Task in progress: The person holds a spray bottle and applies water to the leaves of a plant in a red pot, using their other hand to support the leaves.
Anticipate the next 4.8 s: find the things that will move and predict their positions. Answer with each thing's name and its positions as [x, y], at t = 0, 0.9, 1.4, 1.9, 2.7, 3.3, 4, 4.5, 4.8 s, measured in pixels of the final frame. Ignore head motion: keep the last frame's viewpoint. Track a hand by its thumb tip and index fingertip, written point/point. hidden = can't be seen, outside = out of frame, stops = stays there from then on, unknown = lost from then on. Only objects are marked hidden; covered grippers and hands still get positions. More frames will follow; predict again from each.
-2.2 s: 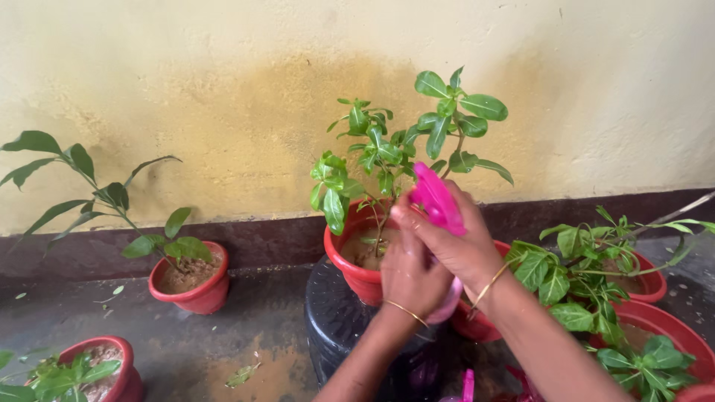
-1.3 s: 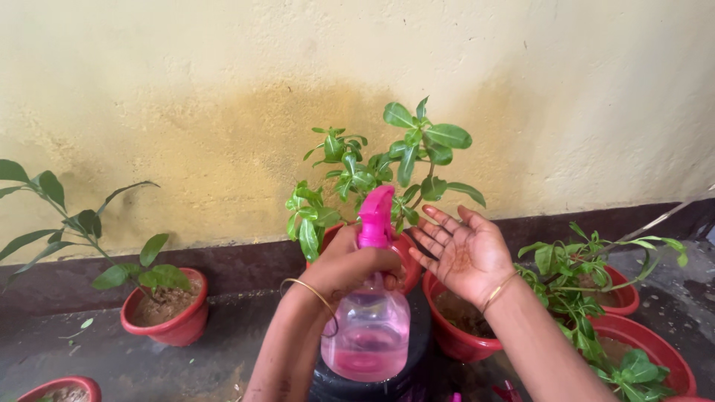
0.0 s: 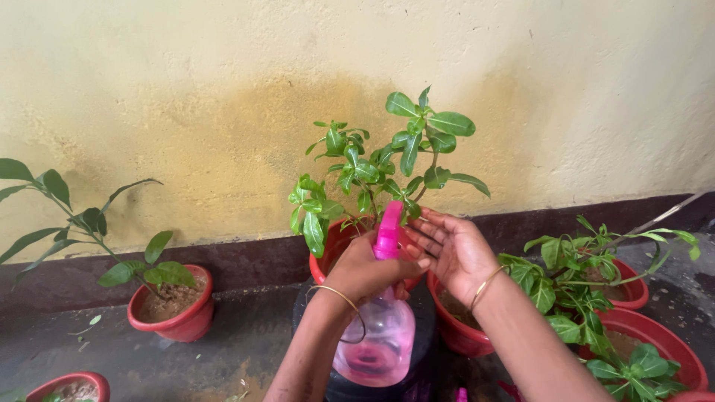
left hand: [421, 266]/[409, 252] [418, 271]/[419, 265] [403, 257]/[400, 257] [405, 268]/[404, 264] [414, 265]/[412, 270] [401, 259]/[399, 260] [399, 264]/[396, 266] stops
right hand: [437, 216]/[420, 212] [416, 244]/[402, 229] [423, 234]/[414, 211] [415, 237]/[410, 188] [416, 239]/[406, 204] [420, 233]/[413, 195] [410, 227]/[403, 196] [410, 245]/[392, 211] [404, 240]/[395, 206]

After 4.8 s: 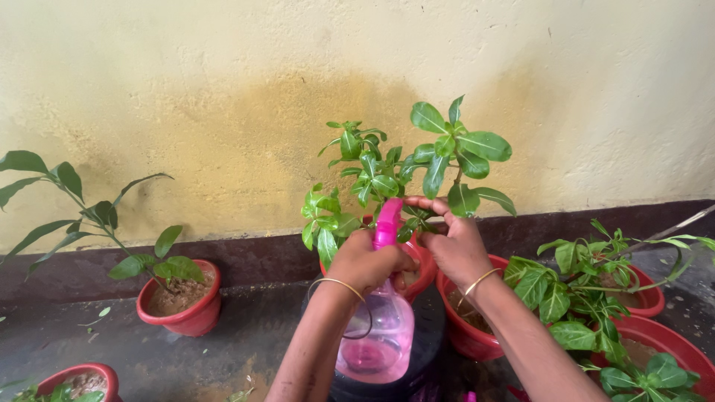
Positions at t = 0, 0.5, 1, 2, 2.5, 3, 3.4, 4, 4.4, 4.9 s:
pink spray bottle: [378, 296] [378, 299] [382, 304] [381, 307] [379, 308] [374, 307] stops
left hand: [408, 259]/[406, 263] [408, 266]/[404, 265] [415, 270]/[411, 271] [416, 274]/[411, 274] [412, 273]/[405, 273] [408, 278]/[407, 272] [404, 277]/[403, 269] [396, 281]/[396, 279] [396, 274]/[393, 277] [402, 274]/[399, 275]
right hand: [415, 238]/[407, 203] [416, 237]/[406, 200] [412, 232]/[413, 191] [422, 229]/[423, 190] [421, 230]/[427, 186] [422, 235]/[421, 195] [423, 232]/[422, 224] [422, 221]/[411, 208] [426, 219]/[409, 217] [421, 218]/[410, 217]

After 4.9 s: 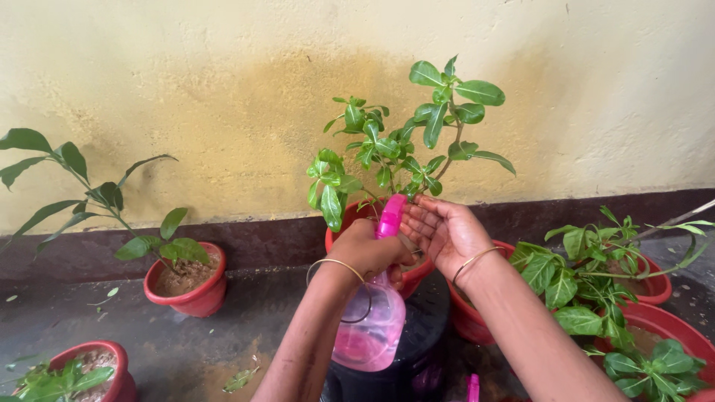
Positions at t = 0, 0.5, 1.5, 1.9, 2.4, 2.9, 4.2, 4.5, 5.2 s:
pink spray bottle: [375, 287] [378, 287] [376, 287] [379, 276] [391, 273] [413, 286] [403, 302] [410, 299] [412, 293]
left hand: [410, 256]/[406, 258] [413, 258]/[410, 257] [406, 258]/[407, 257] [412, 251]/[408, 240] [426, 251]/[415, 220] [455, 264]/[445, 234] [454, 296]/[448, 262] [456, 279]/[445, 265] [445, 265]/[430, 256]
right hand: [430, 202]/[418, 200] [431, 203]/[420, 201] [428, 208]/[416, 208] [440, 206]/[433, 205] [510, 168]/[531, 151] [500, 193]/[505, 185] [459, 217]/[459, 201] [457, 220]/[455, 200] [451, 216]/[447, 199]

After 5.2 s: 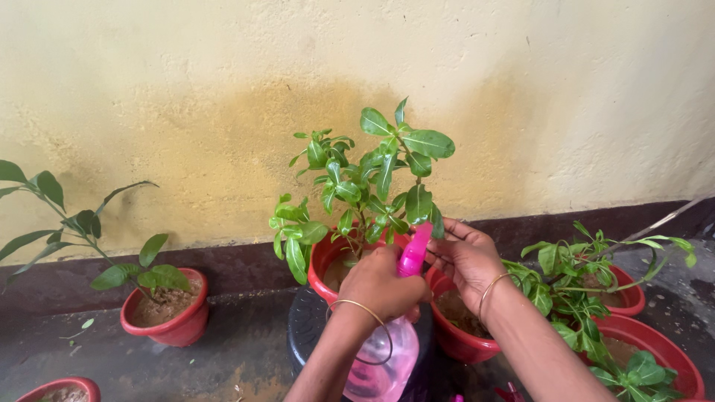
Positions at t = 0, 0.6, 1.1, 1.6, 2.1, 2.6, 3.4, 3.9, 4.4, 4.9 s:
pink spray bottle: [390, 318] [394, 320] [388, 314] [378, 278] [369, 266] [399, 273] [418, 294] [441, 306] [438, 310] [430, 313]
left hand: [421, 290]/[408, 280] [416, 290]/[405, 283] [412, 285]/[401, 274] [407, 246]/[378, 213] [399, 231]/[347, 205] [428, 284]/[380, 204] [393, 212]/[404, 203] [422, 219]/[431, 211] [394, 235]/[399, 206] [392, 238]/[396, 207]
right hand: [429, 238]/[426, 221] [432, 234]/[425, 216] [430, 231]/[427, 213] [426, 239]/[443, 224] [392, 292]/[388, 232] [377, 281]/[395, 230] [396, 306]/[410, 250] [421, 312]/[430, 258] [418, 315]/[411, 263] [409, 315]/[399, 255]

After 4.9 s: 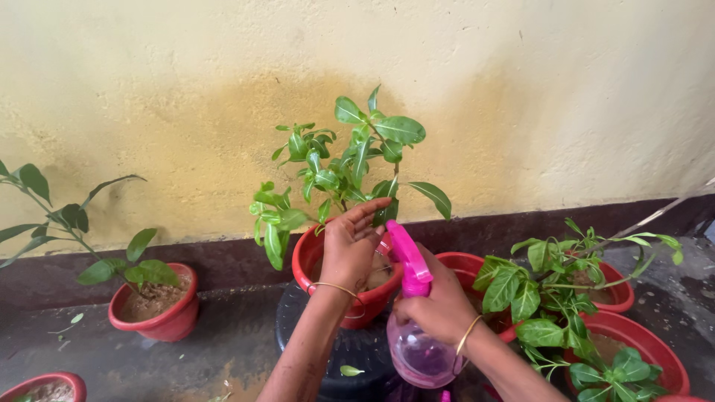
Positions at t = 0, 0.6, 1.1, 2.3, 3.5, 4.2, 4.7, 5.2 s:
pink spray bottle: [421, 308] [418, 313] [432, 298] [473, 285] [457, 285] [448, 292] [432, 291] [388, 272]
left hand: [384, 233]/[389, 201] [375, 234]/[381, 203] [384, 235]/[392, 205] [381, 207]/[380, 186] [393, 201]/[380, 180] [393, 208]/[393, 184] [381, 221]/[381, 194] [390, 263]/[378, 215]
right hand: [400, 310]/[390, 250] [394, 307]/[384, 287] [403, 294]/[396, 264] [436, 275]/[428, 218] [414, 278]/[408, 234] [406, 287]/[399, 226] [400, 285]/[395, 219] [360, 264]/[381, 222]

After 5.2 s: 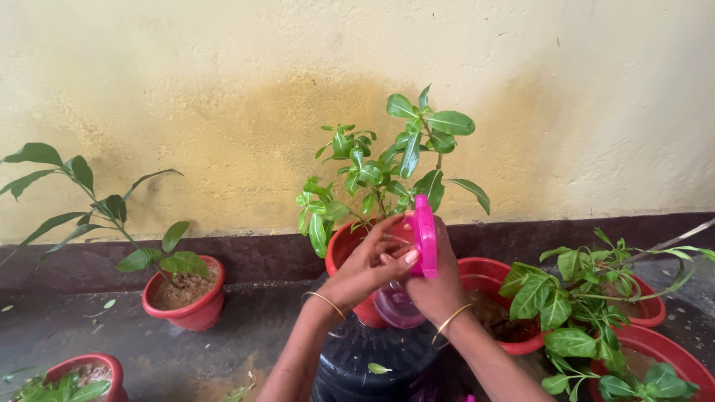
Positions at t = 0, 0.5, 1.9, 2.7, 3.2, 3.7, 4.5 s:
pink spray bottle: [413, 268] [409, 272] [363, 262] [342, 261] [338, 267] [351, 277] [366, 263]
leafy plant in a red pot: [382, 240] [382, 240] [396, 239] [400, 240] [406, 238] stops
left hand: [417, 258]/[404, 212] [433, 294]/[415, 218] [389, 257]/[374, 193] [368, 252]/[370, 215] [368, 249]/[362, 212] [389, 265]/[381, 228] [397, 244]/[380, 199]
right hand: [385, 259]/[407, 219] [384, 270]/[418, 222] [450, 268]/[438, 272] [408, 282]/[439, 266] [430, 276]/[442, 249] [447, 266]/[446, 253] [415, 298]/[422, 265]

